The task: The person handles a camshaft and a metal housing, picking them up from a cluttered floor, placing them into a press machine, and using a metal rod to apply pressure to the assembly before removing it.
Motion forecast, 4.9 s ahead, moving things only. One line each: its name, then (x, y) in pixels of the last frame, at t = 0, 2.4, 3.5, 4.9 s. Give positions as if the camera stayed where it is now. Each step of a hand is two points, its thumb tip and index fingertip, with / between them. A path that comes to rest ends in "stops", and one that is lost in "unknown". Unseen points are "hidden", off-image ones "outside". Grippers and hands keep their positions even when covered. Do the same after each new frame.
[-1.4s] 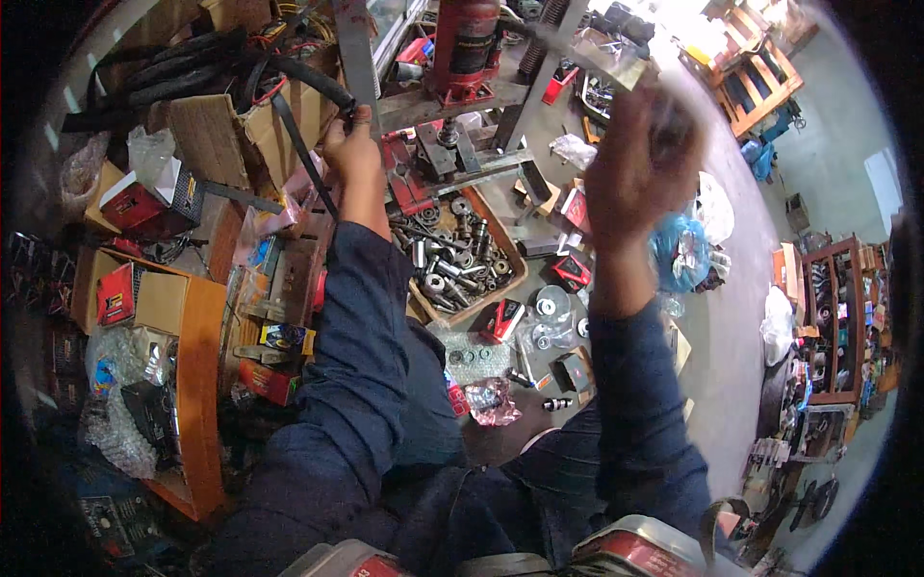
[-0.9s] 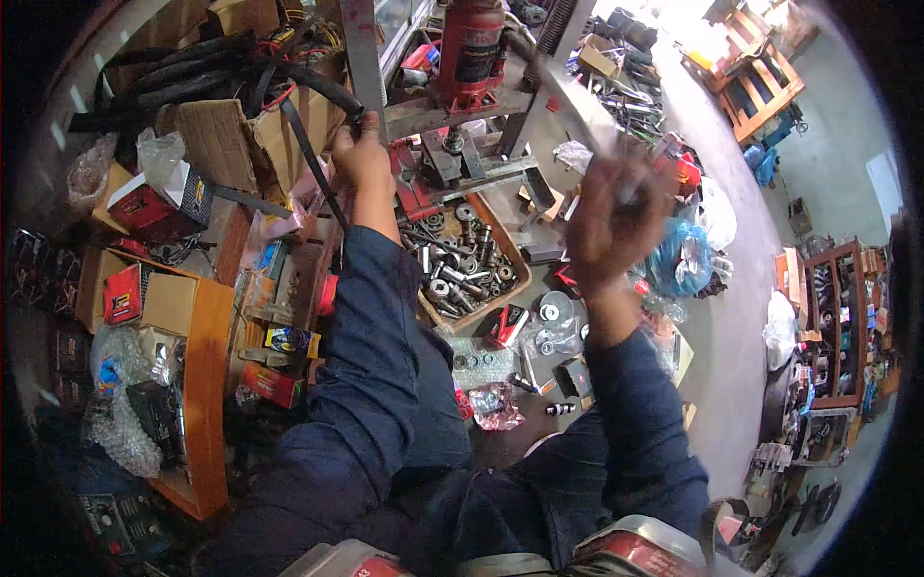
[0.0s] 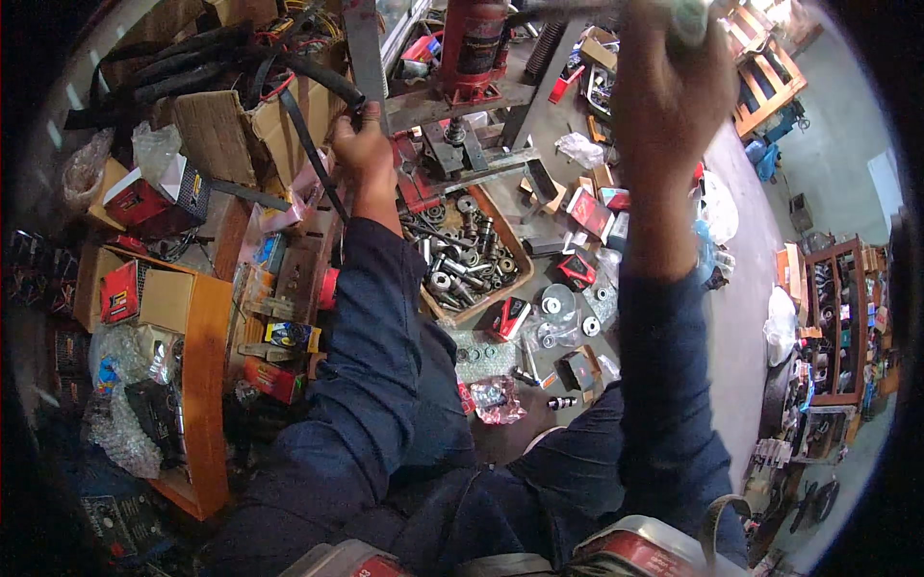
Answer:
long steel pipe handle: (592, 7) hidden (534, 142) (547, 104)
right hand: (611, 46)/(627, 46) (609, 29)/(625, 35) (547, 199)/(568, 186) (556, 139)/(574, 137)

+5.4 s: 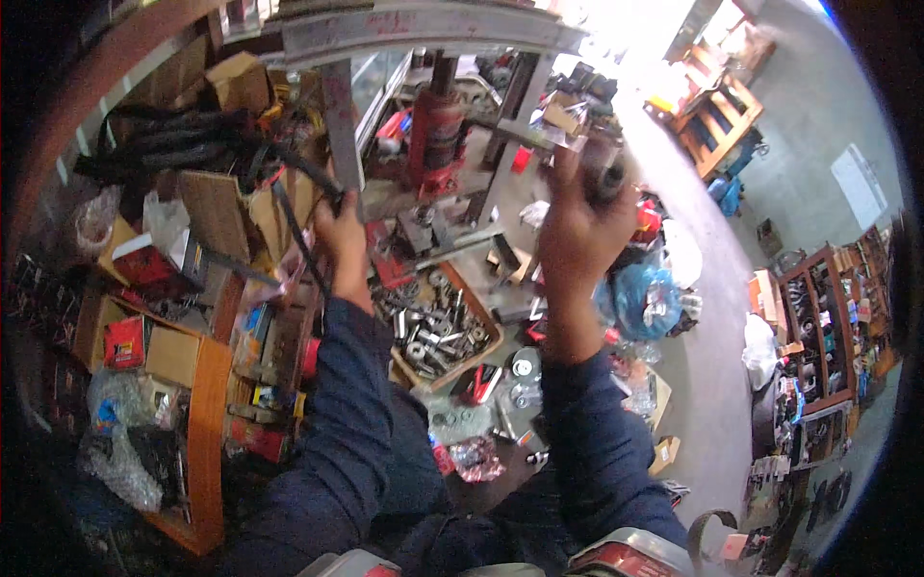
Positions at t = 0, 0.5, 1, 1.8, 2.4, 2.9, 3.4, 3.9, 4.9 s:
long steel pipe handle: (537, 141) (534, 200) (534, 200) (534, 200) (534, 200) hidden hidden hidden hidden
dark camshaft with bearing: (426, 215) (426, 215) (426, 215) (446, 213) (558, 350) (550, 359) stops
left hand: (352, 189)/(342, 188) (358, 184)/(348, 186) (358, 188)/(342, 186) (343, 182)/(334, 180) (341, 175)/(332, 185) (363, 189)/(345, 194) (395, 196)/(400, 190) (437, 187)/(437, 190) (466, 255)/(471, 235)
right hand: (548, 165)/(566, 155) (451, 184)/(437, 198) (437, 177)/(450, 188) (436, 206)/(447, 204) (547, 347)/(552, 342) (576, 371)/(589, 361) (656, 391)/(649, 389) (683, 350)/(692, 344) (545, 463)/(537, 449)

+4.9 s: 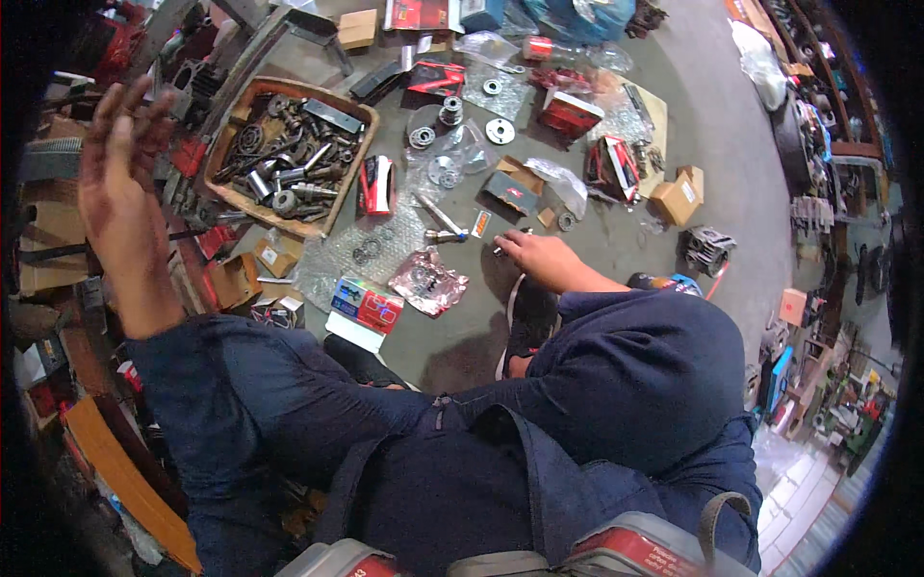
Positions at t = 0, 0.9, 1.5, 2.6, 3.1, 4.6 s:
shiny steel camshaft: (511, 241) (428, 280) (378, 299) (378, 304) (375, 305) (376, 274)
clear plastic bag: (455, 160) (455, 160) (450, 164) (456, 157) (454, 160) (430, 163)
round metal flange disc: (446, 173) (446, 173) (446, 173) (445, 173) (443, 175) (403, 182)
left hand: (121, 119)/(127, 88) (415, 249)/(424, 246) (416, 238)/(418, 254) (422, 247)/(419, 253) (419, 246)/(416, 253) (409, 202)/(417, 206)
right hand: (523, 253)/(503, 237) (461, 237)/(441, 228) (473, 165)/(480, 150) (488, 144)/(496, 135) (491, 143)/(495, 139) (501, 145)/(489, 146)

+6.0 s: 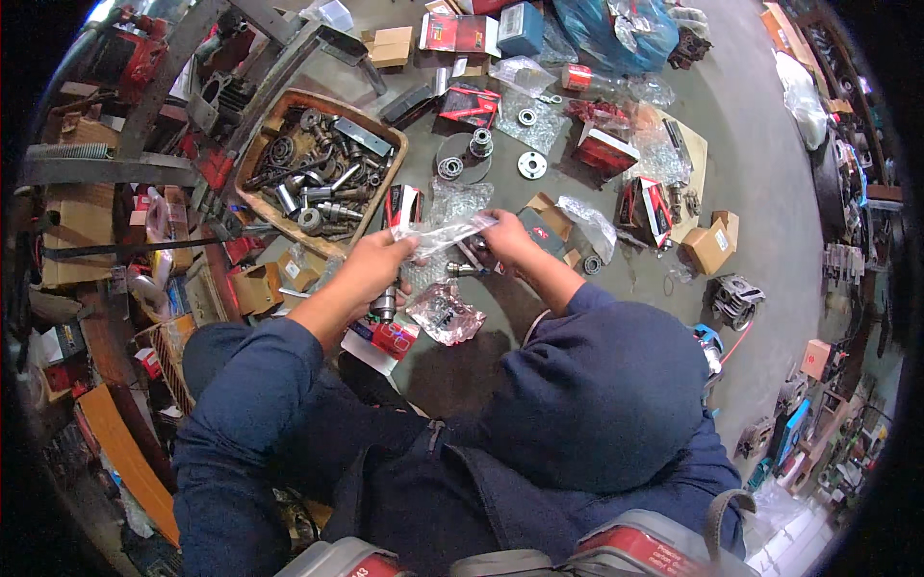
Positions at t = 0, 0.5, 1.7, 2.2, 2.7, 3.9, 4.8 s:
shiny steel camshaft: (384, 293) (385, 278) (249, 195) (169, 261) (113, 323) hidden hidden
clear plastic bag: (445, 235) (462, 216) (462, 216) (462, 216) hidden hidden hidden
round metal flange disc: (481, 248) (492, 256) (290, 140) (170, 261) (113, 323) hidden hidden
left hand: (416, 234)/(419, 241) (406, 221)/(411, 231) (133, 131)/(250, 57) (117, 160)/(236, 113) (47, 273)/(131, 139) unknown
right hand: (474, 218)/(474, 218) (493, 244)/(489, 234) (293, 246)/outside (196, 359)/(115, 215) (146, 388)/(68, 261) unknown

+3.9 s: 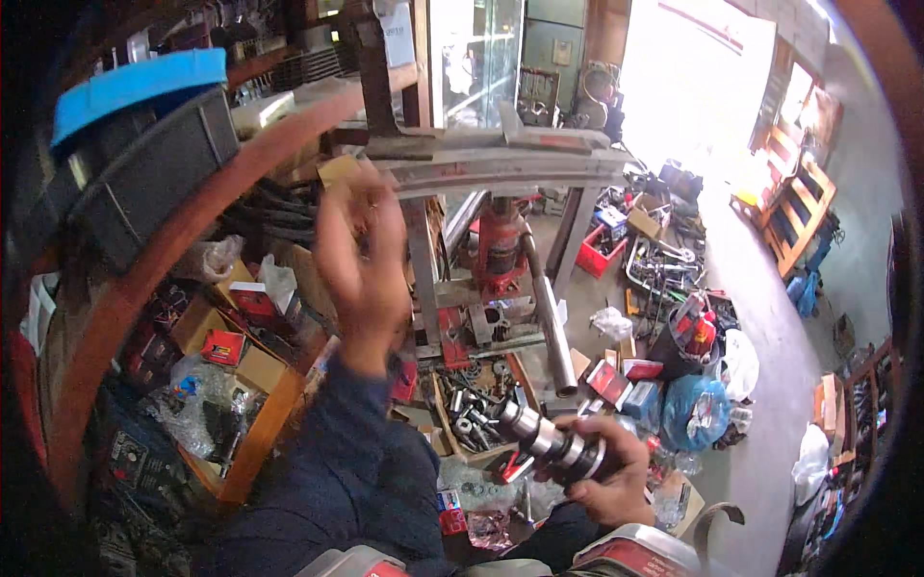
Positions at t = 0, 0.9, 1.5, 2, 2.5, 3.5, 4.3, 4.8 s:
shiny steel camshaft: (546, 437) outside (355, 10) (371, 4) (361, 2) stops
round metal flange disc: (589, 460) outside (359, 9) (373, 3) (363, 2) stops
left hand: (376, 202)/(372, 173) (405, 90)/(385, 83) outside outside outside stops
right hand: (565, 493)/(568, 419) outside (346, 12)/outside (345, 15)/outside outside (340, 15)/outside (329, 7)/outside (499, 95)/(535, 105)

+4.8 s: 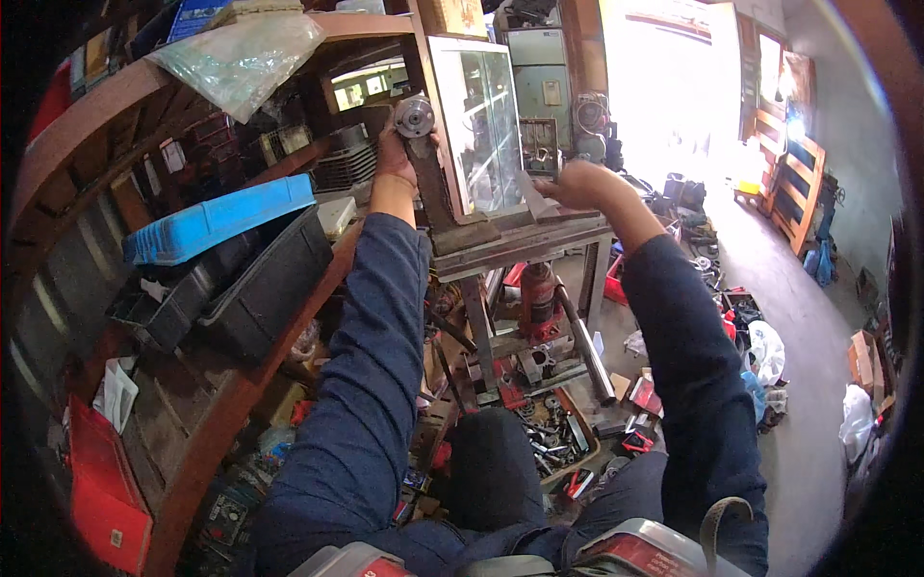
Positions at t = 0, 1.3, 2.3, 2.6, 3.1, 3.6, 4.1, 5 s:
steel try square: (533, 196) (441, 147) (442, 147) (439, 147) (442, 147) (444, 147) (440, 146) (441, 154)
right hand: (536, 185)/(563, 185) (486, 231)/(486, 220) (479, 239)/(483, 218) stops

